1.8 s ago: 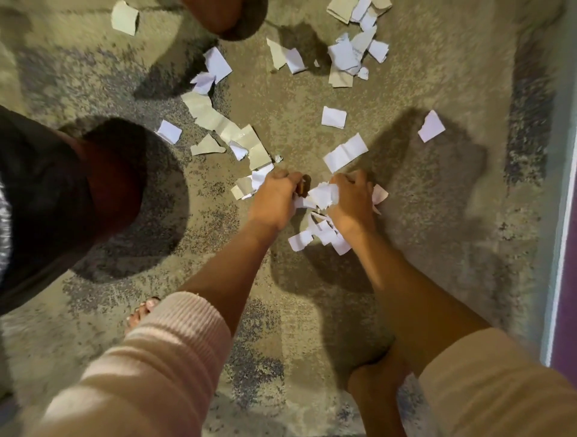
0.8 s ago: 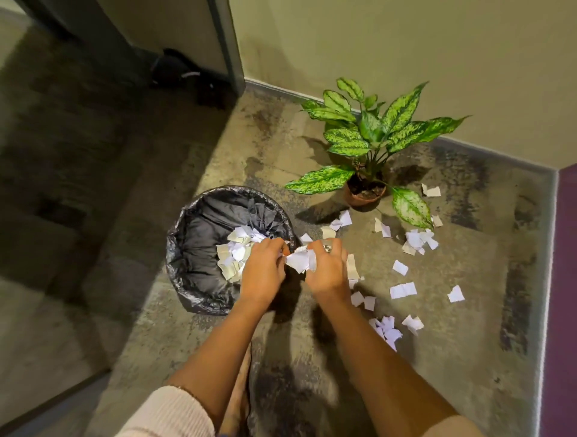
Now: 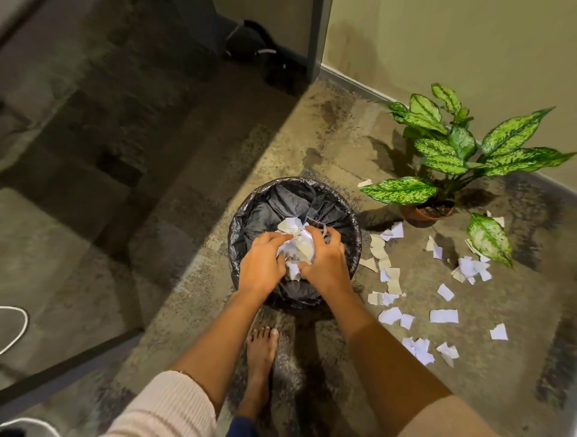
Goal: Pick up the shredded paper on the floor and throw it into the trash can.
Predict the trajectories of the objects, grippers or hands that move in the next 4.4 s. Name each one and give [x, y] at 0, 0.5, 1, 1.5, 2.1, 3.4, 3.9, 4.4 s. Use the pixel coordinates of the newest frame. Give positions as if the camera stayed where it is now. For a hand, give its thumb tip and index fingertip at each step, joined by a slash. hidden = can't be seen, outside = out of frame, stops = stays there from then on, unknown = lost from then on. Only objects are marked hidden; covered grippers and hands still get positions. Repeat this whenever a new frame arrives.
handful of white and cream paper scraps: [418, 350] [418, 350] [418, 350] [418, 350] [419, 349] [399, 325] [394, 303] [415, 314]
left hand: [280, 254]/[290, 234] [349, 273]/[356, 258] [406, 331]/[411, 304] [395, 374]/[407, 324] [394, 334]/[405, 318] [380, 315]/[394, 301] [377, 301]/[383, 299] [390, 300]/[398, 296]
right hand: [302, 264]/[309, 230] [364, 274]/[370, 247] [422, 328]/[434, 309] [421, 371]/[441, 346] [410, 355]/[423, 335] [395, 337]/[397, 320] [426, 345]/[421, 336] [423, 321]/[416, 313]

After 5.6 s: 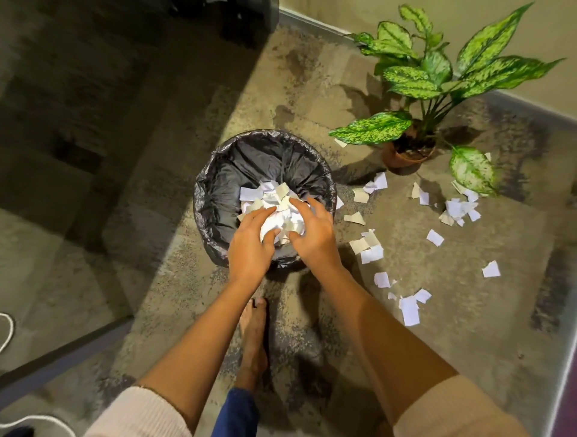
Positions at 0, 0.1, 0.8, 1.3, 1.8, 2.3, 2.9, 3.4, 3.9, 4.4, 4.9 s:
handful of mostly white paper scraps: [408, 307] [408, 307] [408, 307] [417, 308] [415, 308] [405, 274] [377, 250] [371, 249] [395, 236] [334, 178] [285, 191]
left hand: [274, 228]/[274, 207] [288, 231]/[291, 210] [401, 295]/[398, 273] [388, 314]/[402, 287] [394, 293]/[397, 290] [366, 256]/[367, 250] [362, 244]/[368, 239] [363, 243]/[359, 239] [378, 232]/[382, 233] [310, 183]/[316, 178] [267, 199]/[276, 178]
right hand: [292, 229]/[293, 200] [309, 228]/[309, 199] [415, 305]/[422, 284] [414, 325]/[405, 294] [410, 312]/[404, 303] [398, 270]/[395, 267] [367, 260]/[373, 243] [392, 252]/[393, 249] [393, 236]/[392, 229] [337, 185]/[336, 171] [295, 201]/[296, 174]

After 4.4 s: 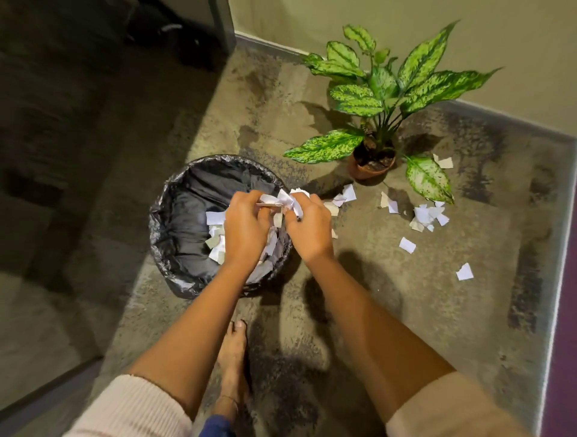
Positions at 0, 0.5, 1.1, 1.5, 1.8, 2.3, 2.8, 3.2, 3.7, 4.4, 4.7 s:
handful of mostly white paper scraps: [282, 203] [239, 221] hidden hidden hidden hidden hidden hidden hidden hidden hidden
small bunch of cream and white scraps: [342, 197] [342, 197] [342, 197] [342, 197] [342, 197] [329, 201] [326, 219] [319, 230] [326, 239] [340, 243] [336, 223]
left hand: [263, 208]/[269, 202] [221, 227]/[230, 204] [358, 230]/[362, 214] [344, 209]/[336, 195] [323, 198]/[317, 175] [313, 172]/[314, 153] [316, 207]/[317, 194] [311, 237]/[313, 224] [311, 237]/[311, 231] [334, 245]/[334, 239] [340, 225]/[340, 225]
right hand: [291, 207]/[290, 193] [250, 226]/[250, 198] [375, 227]/[370, 211] [419, 215]/[417, 208] [374, 206]/[372, 196] [324, 213]/[324, 194] [334, 220]/[328, 213] [337, 240]/[325, 233] [348, 250]/[342, 247] [361, 240]/[353, 234] [344, 221]/[340, 216]

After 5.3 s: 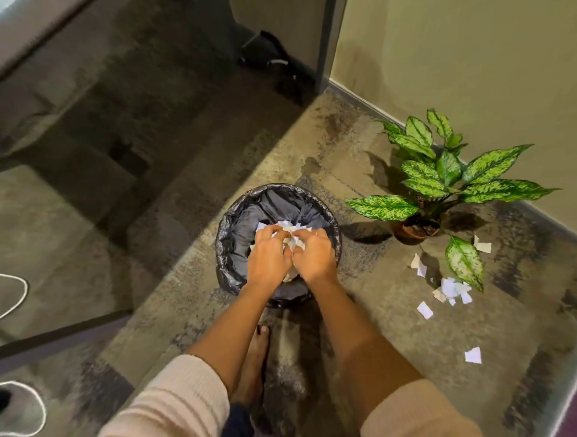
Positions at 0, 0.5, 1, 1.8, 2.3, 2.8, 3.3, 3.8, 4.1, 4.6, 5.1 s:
pile of white and cream paper scraps: [453, 290] [453, 290] [453, 290] [455, 287] [455, 283] [448, 289] [420, 320] [420, 322] [418, 320] [396, 333] [386, 322]
left hand: [285, 247]/[285, 236] [335, 277]/[337, 253] [454, 327]/[462, 303] [459, 306]/[439, 261] [457, 305]/[463, 282] [439, 303]/[444, 291] [406, 328]/[423, 310] [402, 329]/[429, 300] [402, 326]/[422, 305] [389, 330]/[395, 326] [376, 312]/[382, 310]
right hand: [298, 248]/[294, 233] [343, 276]/[343, 252] [475, 334]/[477, 311] [461, 276]/[476, 260] [461, 264]/[466, 245] [452, 293]/[452, 282] [426, 327]/[432, 312] [452, 325]/[466, 331] [411, 320]/[430, 310] [407, 340]/[404, 329] [402, 331]/[397, 321]

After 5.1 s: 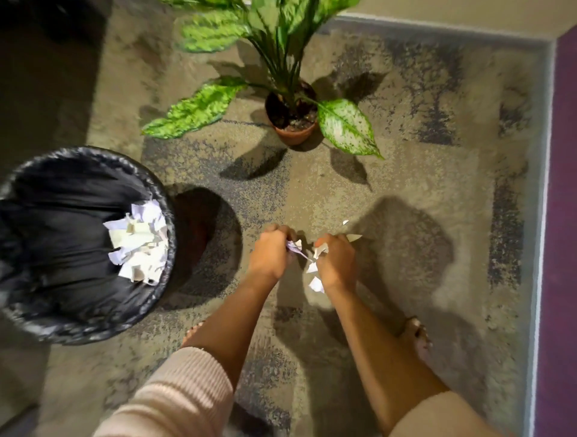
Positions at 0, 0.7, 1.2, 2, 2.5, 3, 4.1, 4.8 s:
pile of white and cream paper scraps: [308, 252] [145, 273] [93, 268] hidden hidden hidden hidden hidden
left hand: [285, 249]/[292, 242] [106, 282]/[125, 262] [78, 293]/[83, 258] [208, 302]/[214, 255] [294, 298]/[308, 263] [287, 284]/[284, 258] [283, 262]/[284, 261] [310, 285]/[321, 281]
right hand: [326, 253]/[317, 245] [156, 284]/[139, 267] [103, 285]/[86, 248] [227, 297]/[222, 261] [320, 296]/[320, 270] [328, 282]/[331, 263] [333, 274]/[329, 267] [342, 261]/[342, 245]

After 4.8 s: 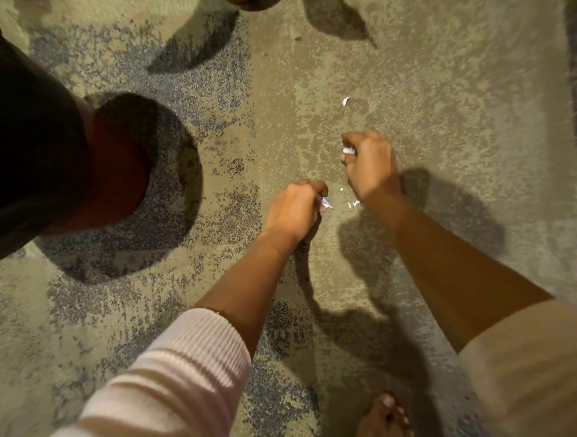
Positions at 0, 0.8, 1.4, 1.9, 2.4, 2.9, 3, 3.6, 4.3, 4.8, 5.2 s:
few small white paper scraps: [325, 203] [316, 208] [246, 254] [32, 194] outside hidden hidden hidden hidden hidden hidden
tiny white paper crumbs: [354, 204] [354, 204] [354, 204] [354, 204] [354, 204] [354, 204] [354, 204] [354, 204] [354, 204] [352, 201] [371, 172]
left hand: [311, 201]/[326, 192] [303, 207]/[316, 208] [244, 251]/[240, 257] [13, 172]/outside outside outside outside [143, 161]/[157, 159] [333, 198]/[339, 191] [342, 188]/[343, 185] [338, 190]/[340, 181]
right hand: [352, 153]/[347, 130] [358, 165]/[349, 165] [335, 274]/[335, 262] [88, 211]/[91, 187] outside outside outside [236, 166]/[219, 156] [372, 215]/[369, 210] [355, 203]/[358, 202] [376, 170]/[373, 168]

